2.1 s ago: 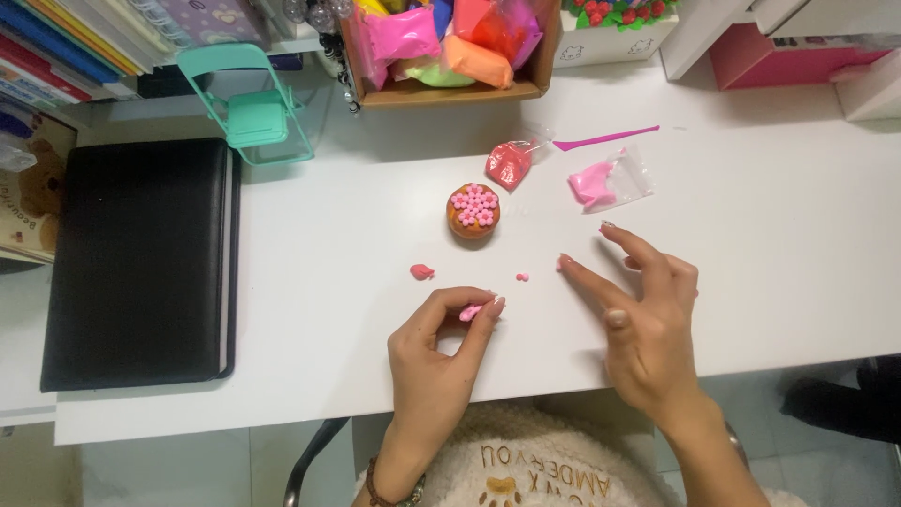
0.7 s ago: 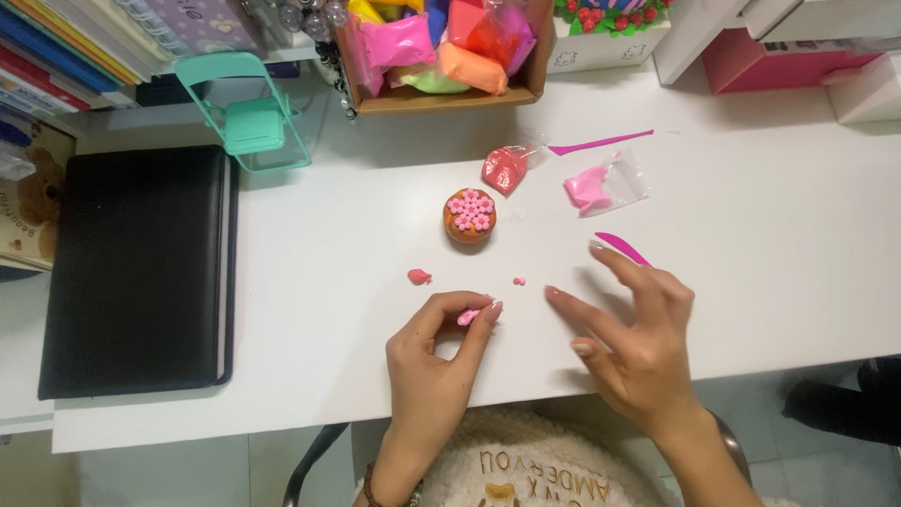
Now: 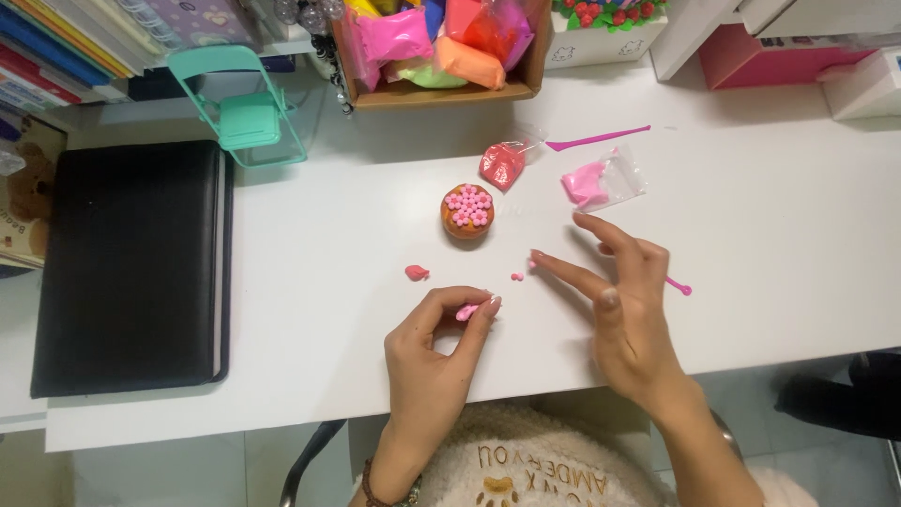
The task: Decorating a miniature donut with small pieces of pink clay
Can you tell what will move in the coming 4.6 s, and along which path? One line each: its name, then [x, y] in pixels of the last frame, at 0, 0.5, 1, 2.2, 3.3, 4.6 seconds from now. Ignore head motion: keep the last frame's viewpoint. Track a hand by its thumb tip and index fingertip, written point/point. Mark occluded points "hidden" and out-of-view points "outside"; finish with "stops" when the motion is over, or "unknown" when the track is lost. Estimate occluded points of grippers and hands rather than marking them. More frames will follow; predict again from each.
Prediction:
pink clay lump: [466, 311] [472, 312] hidden [486, 301] [471, 315] [468, 314]
tiny pink clay ball: [532, 263] [516, 270] [518, 275] stops
left hand: [491, 305]/[490, 305] [493, 307]/[498, 293] [502, 310]/[503, 287] [488, 308]/[488, 269] [484, 314]/[474, 281] [485, 310]/[478, 282]
right hand: [608, 296]/[539, 259] [591, 294]/[520, 267] [572, 308]/[521, 269] [542, 310]/[538, 280] [522, 309]/[521, 303] [570, 270]/[561, 259]

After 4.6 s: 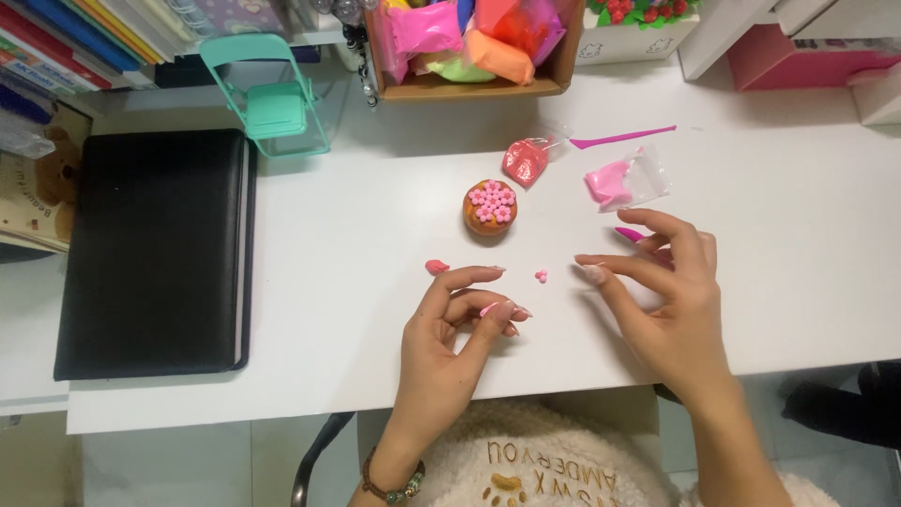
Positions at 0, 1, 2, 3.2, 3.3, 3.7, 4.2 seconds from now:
right hand: [592, 268]/[582, 257] [579, 300]/[575, 257] [573, 299]/[570, 251] [602, 318]/[591, 265] [608, 305]/[601, 258] [591, 302]/[576, 274] [583, 344]/[578, 300]

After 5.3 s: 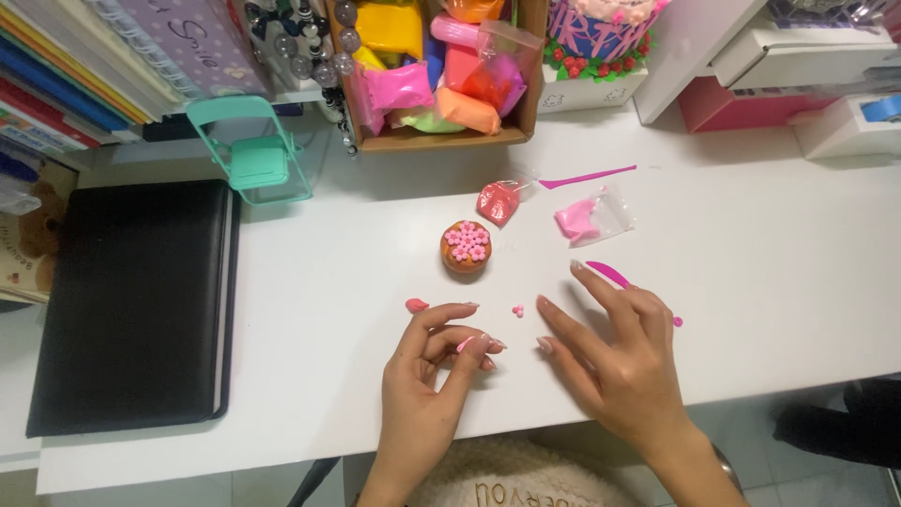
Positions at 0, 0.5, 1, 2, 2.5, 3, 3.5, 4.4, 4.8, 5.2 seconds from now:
pink clay lump: [465, 344] [464, 344] [464, 346] [466, 347] [465, 348] [464, 347] [470, 344] [480, 338] [492, 353] [470, 359]
tiny pink clay ball: [543, 313] [543, 313] [543, 313] [543, 313] [530, 326] [492, 314] [500, 324] hidden hidden hidden
left hand: [482, 341]/[475, 314] [481, 341]/[474, 315] [481, 342]/[475, 316] [481, 342]/[475, 317] [481, 343]/[475, 317] [482, 343]/[475, 316] [494, 348]/[498, 320] [483, 343]/[491, 334] [483, 352]/[499, 353] [490, 356]/[498, 367]
right hand: [548, 335]/[545, 306] [566, 350]/[549, 313] [581, 375]/[554, 326] [604, 346]/[560, 320] [552, 320]/[548, 313] [545, 295]/[512, 293] [561, 312]/[520, 299] [524, 343]/[519, 314] [503, 349]/[497, 336] [512, 351]/[508, 346]

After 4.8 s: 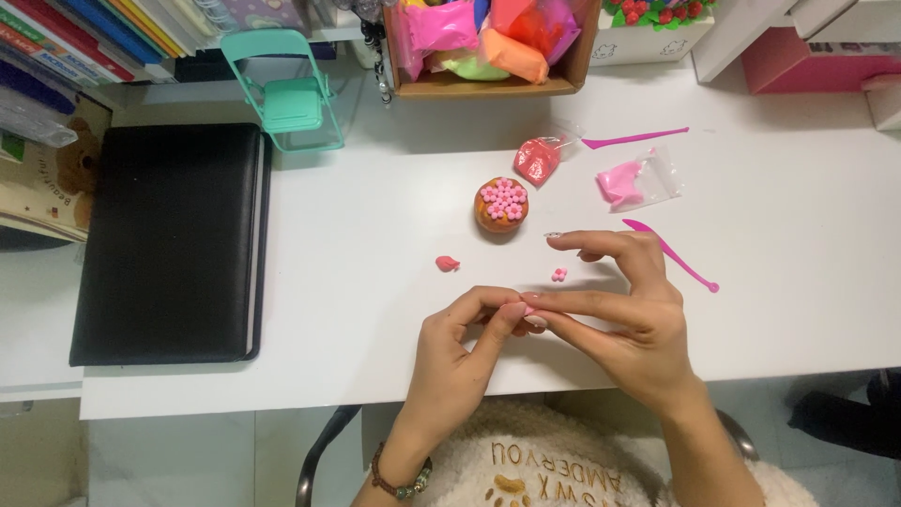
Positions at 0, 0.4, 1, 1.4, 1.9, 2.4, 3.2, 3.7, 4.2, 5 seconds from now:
pink clay lump: [525, 310] [502, 314] [501, 313] [516, 311] [506, 310] [497, 309] stops
small pink clay bit: hidden hidden hidden hidden [596, 253] [596, 261] [616, 257] [609, 260] [565, 233] [565, 233]
right hand: [537, 306]/[532, 292] [546, 309]/[542, 304] [542, 311]/[535, 296] [533, 306]/[524, 310] [611, 257]/[600, 243] [606, 253]/[604, 252] [638, 256]/[607, 259] [624, 248]/[611, 260] [603, 255]/[588, 219] [610, 306]/[581, 255]

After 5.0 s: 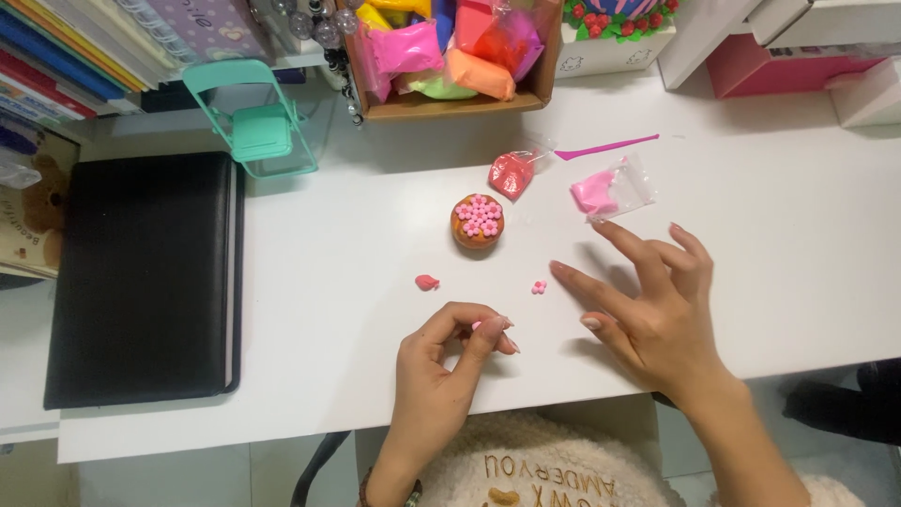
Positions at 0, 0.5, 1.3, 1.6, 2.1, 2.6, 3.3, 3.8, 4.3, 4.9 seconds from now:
small pink clay bit: [541, 247] [541, 247] [556, 273] [562, 283] [605, 263] hidden hidden [600, 280] [598, 292] [504, 332]
right hand: [588, 320]/[558, 269] [592, 318]/[577, 265] [574, 288]/[559, 271] [571, 283]/[567, 278] [614, 271]/[610, 258] [606, 279]/[606, 266] [594, 292]/[602, 280] [597, 290]/[609, 250] [592, 300]/[611, 255] [510, 336]/[523, 289]

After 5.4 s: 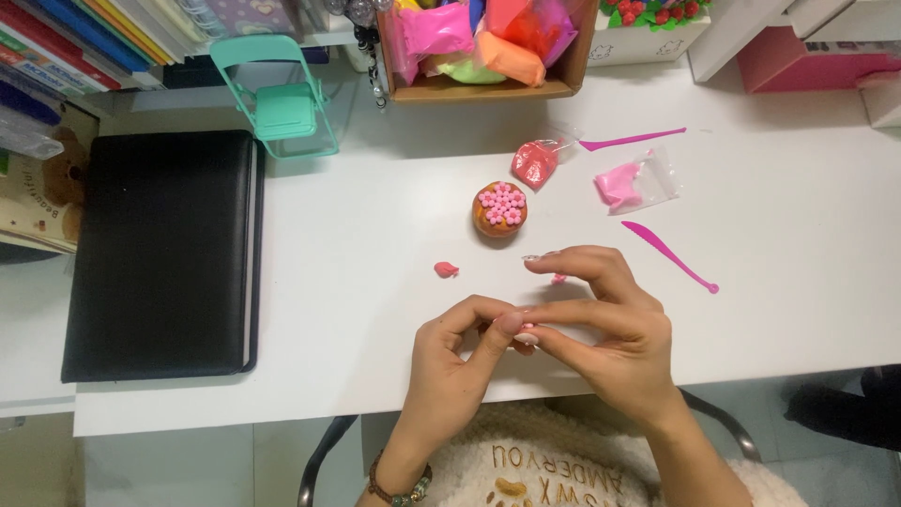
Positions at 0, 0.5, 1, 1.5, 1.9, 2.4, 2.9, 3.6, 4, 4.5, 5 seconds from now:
small pink clay bit: [528, 327] hidden hidden hidden [626, 260] hidden hidden hidden hidden [580, 265] hidden
right hand: [524, 327]/[521, 313] [576, 292]/[577, 281] [609, 260]/[606, 254] [631, 260]/[621, 245] [615, 270]/[628, 243] [622, 265]/[623, 251] [625, 262]/[632, 235] [615, 270]/[637, 224] [613, 261]/[622, 227] [591, 274]/[594, 225] [610, 295]/[604, 278]

